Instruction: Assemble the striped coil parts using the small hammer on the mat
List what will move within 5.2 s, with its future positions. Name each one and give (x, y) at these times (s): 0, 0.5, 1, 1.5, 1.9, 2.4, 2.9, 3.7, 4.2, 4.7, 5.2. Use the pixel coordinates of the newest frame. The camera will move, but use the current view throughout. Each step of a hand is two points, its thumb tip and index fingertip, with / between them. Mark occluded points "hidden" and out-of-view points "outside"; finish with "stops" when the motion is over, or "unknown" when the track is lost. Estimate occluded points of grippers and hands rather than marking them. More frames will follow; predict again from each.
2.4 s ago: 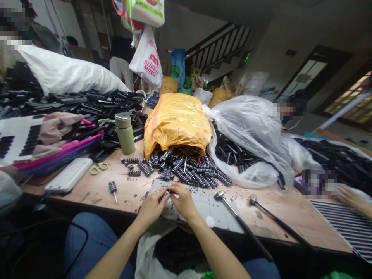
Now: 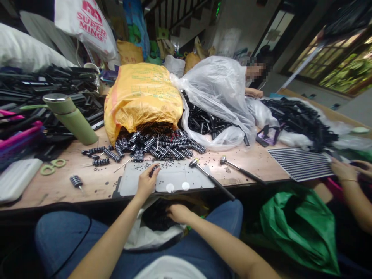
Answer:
striped coil bundle: (153, 170) (154, 170) (152, 170) (151, 170) (166, 167) (179, 173) (179, 171) (173, 162) (185, 161) (185, 170) (185, 175)
black plastic strip: hidden hidden hidden hidden hidden hidden hidden hidden (195, 165) (193, 172) (189, 175)
left hand: (159, 169)/(159, 164) (159, 169)/(159, 165) (157, 169)/(156, 164) (158, 167)/(157, 164) (171, 168)/(171, 164) (183, 173)/(184, 169) (183, 172)/(184, 166) (177, 163)/(175, 157) (195, 165)/(190, 167) (190, 158)/(191, 158) (191, 161)/(191, 166)

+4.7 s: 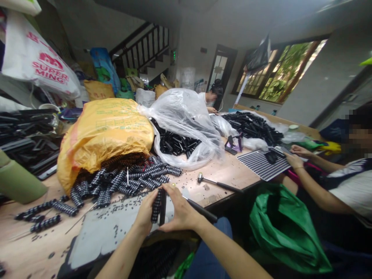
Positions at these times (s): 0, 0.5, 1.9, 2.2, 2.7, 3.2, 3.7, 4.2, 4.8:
small hammer with yellow-tipped head: (195, 205) (195, 205) (163, 228) (174, 210) (174, 208) (194, 201) stops
black plastic strip: (163, 207) (161, 210) (161, 208) (155, 209) (156, 205) hidden hidden hidden hidden
left hand: (159, 191)/(163, 188) (162, 193)/(164, 198) (168, 226)/(168, 206) (173, 218)/(164, 199) (160, 210)/(162, 206) (132, 185)/(131, 188) (132, 207)/(138, 216) (138, 213)/(142, 214) (132, 216)/(136, 217)
right hand: (161, 230)/(164, 185) (159, 233)/(161, 189) (164, 228)/(164, 234) (174, 212)/(174, 222) (174, 207)/(176, 215) (184, 194)/(184, 195) (155, 218)/(154, 225) (152, 224)/(153, 240) (131, 223)/(132, 216)

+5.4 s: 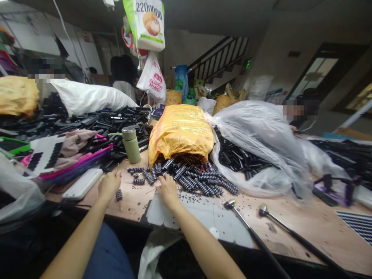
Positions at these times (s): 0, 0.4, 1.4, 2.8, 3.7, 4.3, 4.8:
striped coil bundle: hidden hidden (202, 200) (208, 199) (212, 219) (217, 216) (213, 214)
black plastic strip: hidden hidden hidden (214, 208) (216, 219) (220, 216) (216, 215)
left hand: (119, 172)/(120, 178) (123, 189)/(117, 187) (206, 203)/(209, 194) (216, 201)/(213, 202) (219, 201)/(219, 207) (222, 218)/(224, 206) (212, 215)/(219, 211)
right hand: (157, 186)/(157, 181) (149, 182)/(152, 181) (232, 174)/(231, 173) (211, 225)/(216, 191) (208, 241)/(220, 200) (210, 225)/(222, 202) (256, 234)/(251, 240)

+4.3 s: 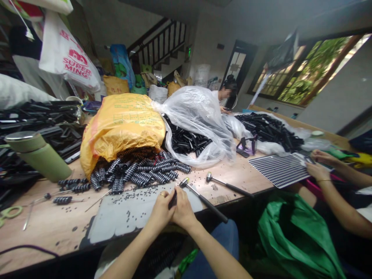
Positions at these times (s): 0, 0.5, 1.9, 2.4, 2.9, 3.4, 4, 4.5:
striped coil bundle: hidden hidden hidden (121, 190) (134, 190) (136, 195) (150, 197) (132, 201)
left hand: (175, 200)/(177, 189) (167, 202)/(173, 195) (130, 184)/(130, 182) (125, 188)/(122, 184) (135, 192)/(137, 182) (142, 192)/(144, 189) (154, 196)/(155, 188) (136, 200)/(136, 195)
right hand: (167, 211)/(174, 186) (202, 200)/(200, 207) (151, 187)/(151, 185) (140, 198)/(140, 195) (155, 181)/(153, 183) (152, 186)/(150, 182) (159, 201)/(151, 192) (170, 156)/(168, 153)

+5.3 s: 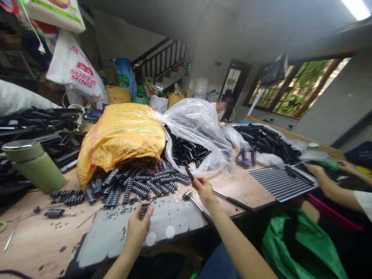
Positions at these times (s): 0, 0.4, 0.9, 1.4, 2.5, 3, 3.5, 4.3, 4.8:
small hammer with yellow-tipped head: (202, 212) (202, 212) (202, 212) (202, 212) (194, 225) (180, 231) (197, 218) (203, 215) (207, 213)
striped coil bundle: (144, 211) (168, 205) (167, 225) (167, 224) (167, 219) (162, 217) (168, 213) hidden hidden
black plastic strip: (191, 175) (176, 219) (171, 222) (171, 221) (169, 218) (164, 217) (170, 212) hidden hidden
left hand: (154, 207)/(151, 205) (179, 209)/(173, 212) (172, 203)/(174, 204) (173, 208)/(176, 206) (189, 243)/(179, 213) (180, 231)/(177, 207) (164, 219)/(172, 208) (150, 272)/(158, 257) (162, 195)/(159, 185)
right hand: (193, 179)/(193, 181) (174, 249)/(177, 201) (164, 256)/(172, 199) (164, 244)/(174, 201) (194, 227)/(190, 235) (176, 231)/(172, 234) (198, 220)/(196, 228) (185, 183)/(186, 182) (172, 207)/(172, 209)

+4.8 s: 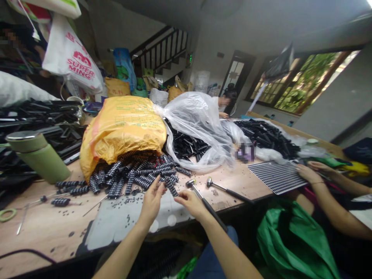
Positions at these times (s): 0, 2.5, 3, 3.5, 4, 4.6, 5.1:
small hammer with yellow-tipped head: (206, 204) (206, 204) (206, 204) (206, 204) (206, 204) (206, 203) (192, 217)
striped coil bundle: (161, 183) hidden (159, 196) (150, 214) (154, 218) (162, 209) (163, 210)
black plastic strip: hidden hidden (163, 202) (154, 211) (157, 214) (165, 208) (165, 209)
right hand: (174, 197)/(174, 199) (196, 160)/(193, 160) (161, 215)/(162, 181) (148, 239)/(155, 190) (152, 238)/(158, 196) (203, 203)/(206, 205) (194, 220)/(192, 229)

